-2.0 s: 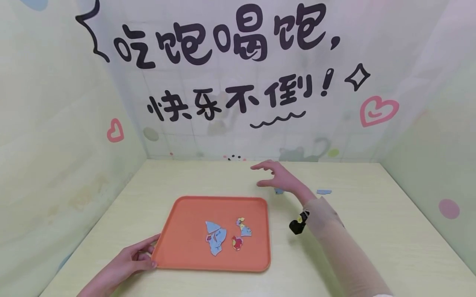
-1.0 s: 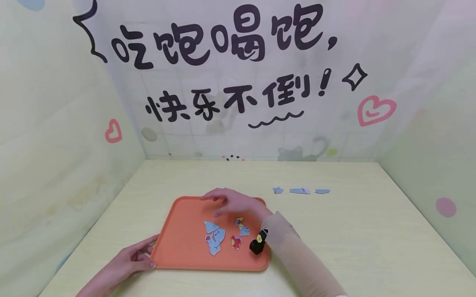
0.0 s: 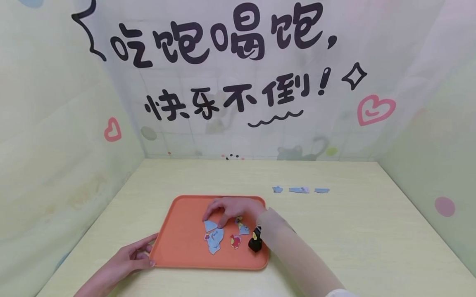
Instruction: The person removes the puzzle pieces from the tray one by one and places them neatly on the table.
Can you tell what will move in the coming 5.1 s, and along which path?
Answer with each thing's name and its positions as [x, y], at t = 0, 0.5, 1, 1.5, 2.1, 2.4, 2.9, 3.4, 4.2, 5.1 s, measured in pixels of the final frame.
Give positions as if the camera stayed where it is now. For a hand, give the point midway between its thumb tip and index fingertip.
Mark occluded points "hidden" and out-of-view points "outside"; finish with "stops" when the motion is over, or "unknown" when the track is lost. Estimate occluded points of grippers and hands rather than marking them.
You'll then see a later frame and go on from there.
light blue triangular puzzle piece: [210, 225] [210, 225] [211, 224] [213, 216] [225, 205] [232, 202] [257, 200] [276, 204] [278, 207] [278, 209]
right hand: [203, 222] [203, 223] [204, 222] [207, 215] [218, 203] [225, 199] [250, 198] [269, 203] [271, 206] [271, 209]

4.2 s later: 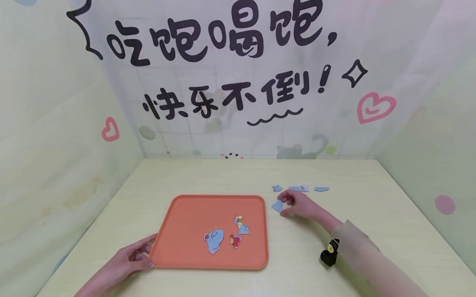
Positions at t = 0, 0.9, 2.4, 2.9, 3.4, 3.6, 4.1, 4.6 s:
yellow and blue puzzle piece: [241, 225] [241, 225] [241, 225] [237, 225] [229, 218] [228, 217] [228, 214] [229, 209]
right hand: [271, 205] [270, 208] [230, 217] [225, 224] [219, 217] [219, 216] [218, 214] [220, 208]

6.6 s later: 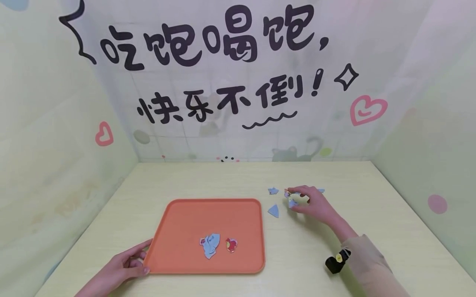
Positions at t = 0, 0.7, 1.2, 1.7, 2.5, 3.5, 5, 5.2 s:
yellow and blue puzzle piece: [291, 200] [298, 210] stops
right hand: [281, 198] [288, 208] [287, 210] [288, 211] [288, 210] [252, 195] [205, 236] [205, 237]

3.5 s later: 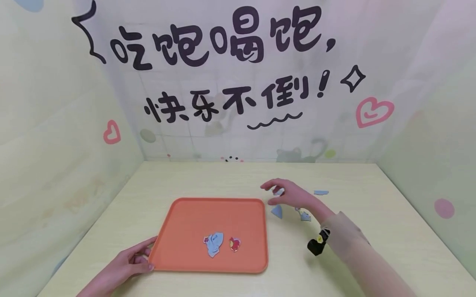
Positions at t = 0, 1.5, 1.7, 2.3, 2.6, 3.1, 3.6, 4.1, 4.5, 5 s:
right hand: [256, 195] [209, 235] [210, 235] [212, 235] [211, 234] [211, 236] [213, 243] [213, 241] [211, 243] [212, 238]

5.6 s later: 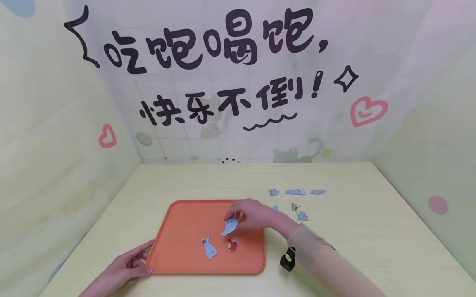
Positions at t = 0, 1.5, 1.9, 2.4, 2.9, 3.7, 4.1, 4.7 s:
wide light blue curved puzzle piece: [231, 226] [313, 202] [318, 208] [321, 210] stops
right hand: [222, 224] [306, 201] [311, 208] [313, 210] [316, 212] [315, 211] [314, 210] [286, 195]

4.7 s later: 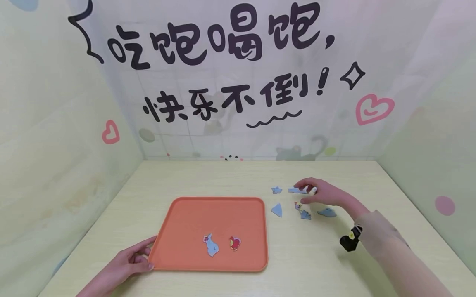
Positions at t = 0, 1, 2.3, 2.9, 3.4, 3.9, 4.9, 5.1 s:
red and yellow puzzle piece: [234, 243] [234, 243] [236, 242] [239, 236] [249, 224] [265, 217] [280, 229] [281, 233]
right hand: [289, 194] [223, 218] [226, 242] [228, 235] [238, 224] [254, 216] [270, 227] [271, 230]

